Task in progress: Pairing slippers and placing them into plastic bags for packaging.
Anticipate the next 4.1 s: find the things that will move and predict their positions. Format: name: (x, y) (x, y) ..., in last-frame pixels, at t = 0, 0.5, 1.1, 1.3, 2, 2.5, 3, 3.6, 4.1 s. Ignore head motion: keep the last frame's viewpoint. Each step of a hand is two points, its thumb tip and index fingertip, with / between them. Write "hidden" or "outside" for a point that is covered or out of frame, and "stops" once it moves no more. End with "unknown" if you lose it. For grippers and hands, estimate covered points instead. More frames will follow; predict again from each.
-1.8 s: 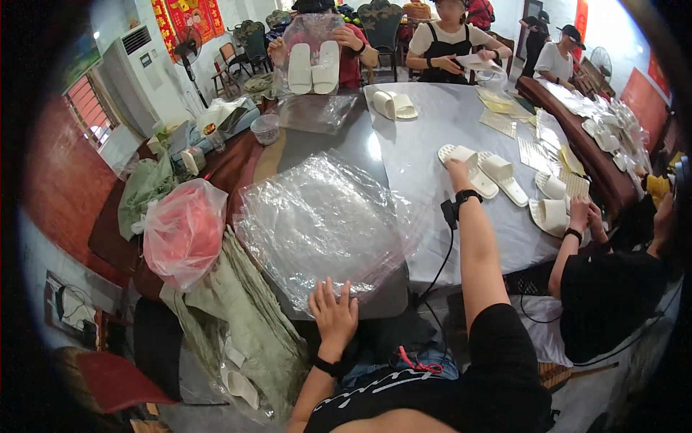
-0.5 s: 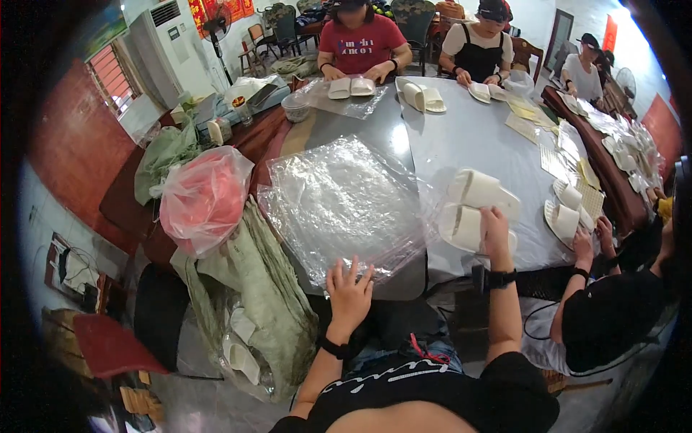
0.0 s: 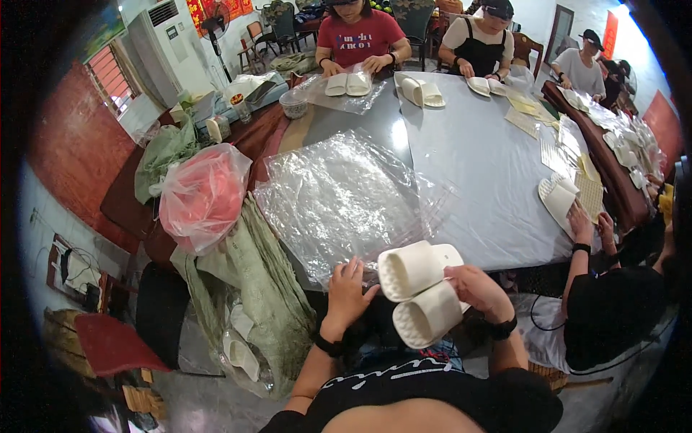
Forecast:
white slipper: (431, 313) (425, 314) (416, 317) (413, 306) (410, 297) (384, 273) (382, 248) (372, 240) (334, 258)
white slipper: (419, 268) (414, 270) (404, 272) (409, 261) (411, 256) (405, 236) (419, 220) (408, 213) (365, 231)
clear plastic bag: (341, 209) (341, 209) (339, 213) (339, 214) (339, 215) (343, 219) (375, 230) (389, 253) (364, 260)
left hand: (375, 286)/(360, 261) (354, 276)/(348, 258) (329, 262)/(332, 257) (336, 267)/(337, 259) (365, 277)/(361, 257) (381, 293)/(388, 271) (394, 311)/(407, 291) (380, 310)/(370, 286) (378, 300)/(372, 281)
right hand: (450, 268)/(441, 277) (440, 271)/(431, 282) (431, 275)/(418, 284) (434, 268)/(416, 276) (425, 266)/(406, 267) (421, 265)/(404, 251) (425, 247)/(412, 230) (406, 230)/(392, 219) (363, 253)/(346, 238)

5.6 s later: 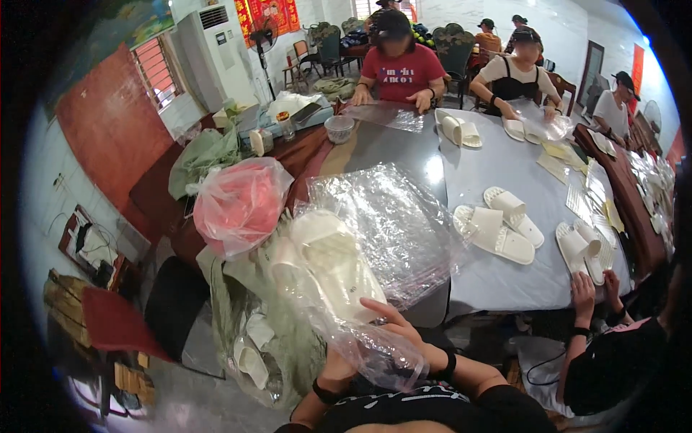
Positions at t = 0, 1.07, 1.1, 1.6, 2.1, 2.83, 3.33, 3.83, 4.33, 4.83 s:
white slipper: (298, 276) (252, 358) (251, 358) (248, 350) (248, 350) (248, 350) (248, 350) (248, 350) (248, 350) hidden
white slipper: (337, 263) (271, 330) (270, 329) (261, 323) stops
white slipper: (493, 234) (493, 234) (493, 234) (493, 234) (493, 234) (493, 234) (496, 236) (487, 227) (503, 224) (495, 243)
clear plastic bag: (335, 292) (268, 347) (267, 345) (260, 327) stops
green woven sack: (259, 330) (259, 330) (259, 330) (253, 307) (267, 307) (272, 312) (266, 312) (262, 322) (283, 314) (255, 322)
left hand: (368, 340)/(371, 332) (288, 349)/(287, 341) (289, 347)/(288, 340) (267, 350)/(244, 342) (241, 362)/(252, 362) (195, 359)/(200, 356) (197, 357)/(198, 356) (212, 352)/(220, 355) (228, 345)/(222, 352) (167, 344)/(166, 345)
right hand: (375, 341)/(362, 326) (322, 367)/(316, 365) (323, 367)/(318, 364) (325, 366)/(316, 363) (327, 370)/(314, 365) (328, 349)/(320, 340) (491, 213)/(504, 205) (490, 219)/(502, 207) (505, 215)/(517, 206) (516, 230)/(527, 217)

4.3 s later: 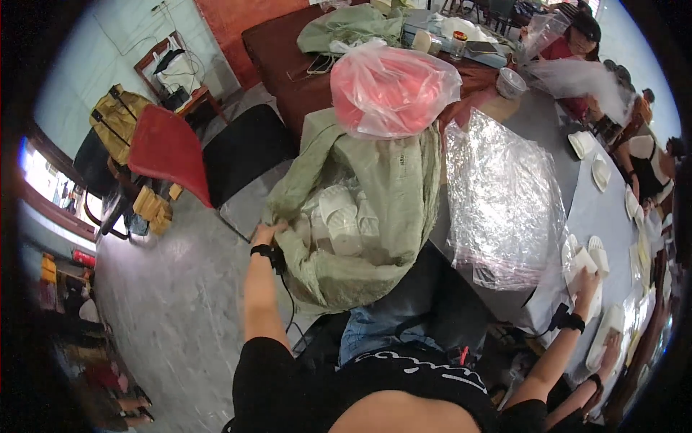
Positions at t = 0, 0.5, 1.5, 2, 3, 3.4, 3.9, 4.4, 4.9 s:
white slipper: (578, 273) (562, 283) (556, 315) (495, 334) (484, 322) (493, 314) (496, 303) (502, 272) (496, 266)
white slipper: (598, 263) (583, 284) (580, 304) (523, 294) (519, 292) (528, 288) (537, 292) (542, 277) (529, 281)
clear plastic bag: (504, 200) (504, 200) (504, 200) (503, 203) (508, 200) (511, 207) (518, 216) (525, 247) (513, 250)
green woven sack: (355, 214) (321, 208) (365, 212) stops
left hand: (278, 215)/(266, 219) (215, 189)/(213, 189) (478, 274)/(487, 259) (477, 263)/(487, 247) (478, 257)/(499, 243) (479, 270)/(505, 258) (481, 302)/(513, 282) (490, 306)/(506, 288) (478, 282)/(485, 253)
right hand: (586, 268)/(596, 269) (583, 288)/(597, 284) (581, 303)/(579, 298) (539, 316)/(529, 305) (522, 312)/(511, 301) (531, 311)/(521, 293) (533, 308)/(524, 290) (518, 321)/(527, 288) (500, 275)/(525, 263)

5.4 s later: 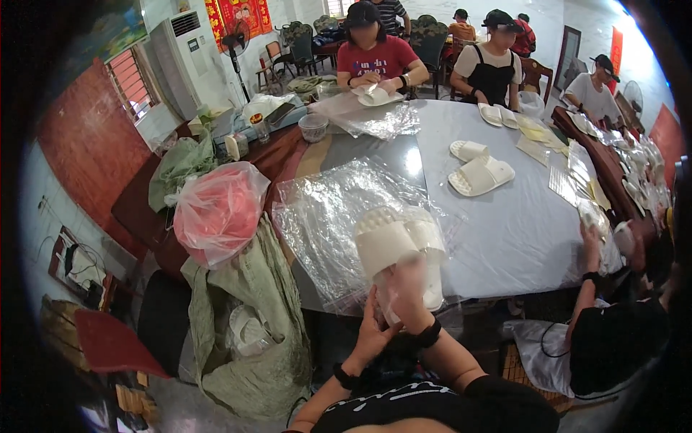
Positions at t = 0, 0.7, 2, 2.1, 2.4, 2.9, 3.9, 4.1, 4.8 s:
white slipper: (387, 258) (366, 252) (367, 255) (370, 257) (376, 269) (383, 253) (250, 344) (244, 332) (244, 332)
white slipper: (425, 253) (411, 267) (412, 255) (413, 256) (417, 264) (403, 246) (256, 319) (256, 314) (256, 314)
clear plastic bag: (395, 262) (387, 265) (387, 270) (389, 271) (393, 280) (401, 276) (255, 339) (249, 325) (249, 325)
green woven sack: (248, 323) (248, 323) (248, 323) (248, 323) (248, 323) (244, 324) (252, 315) (255, 311) (260, 314)
left hand: (401, 319)/(377, 286) (371, 308)/(372, 299) (360, 309)/(366, 307) (366, 312)/(372, 310) (384, 335)/(390, 319) (300, 339)/(266, 326) (316, 360)/(310, 358) (315, 346)/(305, 336) (321, 313)/(302, 305)
right hand: (396, 261)/(407, 244) (387, 303)/(376, 286) (387, 336)/(396, 295) (388, 332)/(399, 295) (397, 318)/(392, 284) (400, 294)/(411, 271) (296, 350)/(298, 345) (340, 288)/(334, 275) (475, 210)/(482, 195)

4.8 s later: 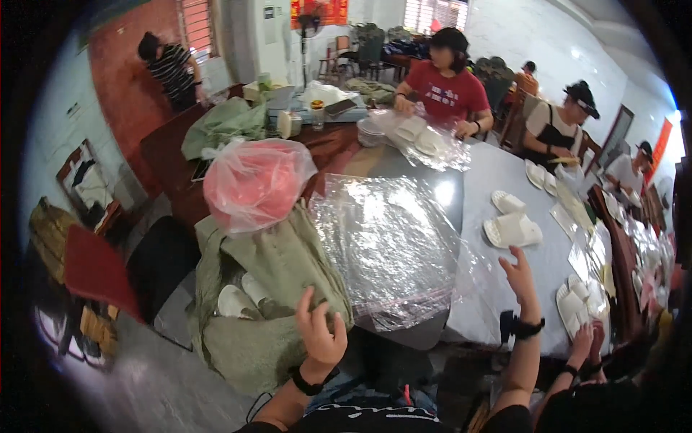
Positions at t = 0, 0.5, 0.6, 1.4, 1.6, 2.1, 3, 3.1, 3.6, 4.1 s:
white slipper: (512, 231) (514, 229) (511, 230) (504, 305) (490, 335) (497, 318) (439, 376) (437, 375) (426, 350) (415, 325)
white slipper: (509, 204) (509, 204) (509, 204) (509, 204) (509, 204) (491, 278) (437, 330) (438, 332) (452, 321) (452, 315)
clear plastic bag: (387, 249) (387, 249) (387, 249) (387, 249) (387, 249) (387, 249) (394, 249) (393, 249) (402, 252) (412, 264)
left hand: (335, 316)/(320, 304) (359, 315)/(351, 292) (372, 317)/(370, 295) (389, 316)/(392, 296) (388, 316)/(391, 296) unknown
right hand: (502, 260)/(511, 248) (491, 237)/(504, 232) (499, 227)/(513, 224) (502, 304)/(504, 298) (490, 338)/(490, 327) (488, 298)/(502, 280) (468, 341)/(451, 339) (465, 340)/(448, 339) (457, 335)/(440, 327) (444, 335)/(434, 314)

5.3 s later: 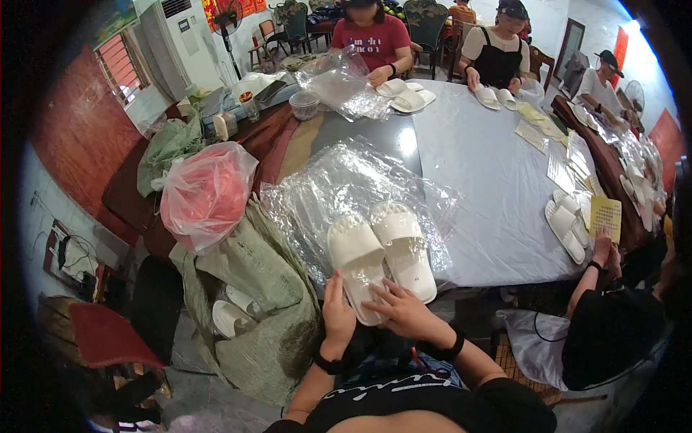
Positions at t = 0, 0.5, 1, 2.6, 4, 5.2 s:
white slipper: (360, 266) (356, 244) (355, 242) (360, 238) (238, 309) (245, 335)
white slipper: (403, 250) (403, 254) (402, 232) (403, 232) (257, 297) (256, 311)
clear plastic bag: (373, 234) (373, 241) (376, 242) (377, 236) (260, 311) (247, 330)
green woven sack: (249, 305) (249, 305) (249, 305) (249, 305) (249, 305) (233, 311)
left hand: (341, 293)/(341, 271) (334, 294)/(333, 279) (344, 290)/(335, 277) (351, 304)/(362, 291) (334, 343)/(317, 321) (310, 371)/(306, 355)
right hand: (384, 325)/(364, 305) (384, 308)/(372, 283) (399, 288)/(395, 261) (375, 316)/(374, 273) (327, 334)/(308, 303) (285, 335)/(285, 333)

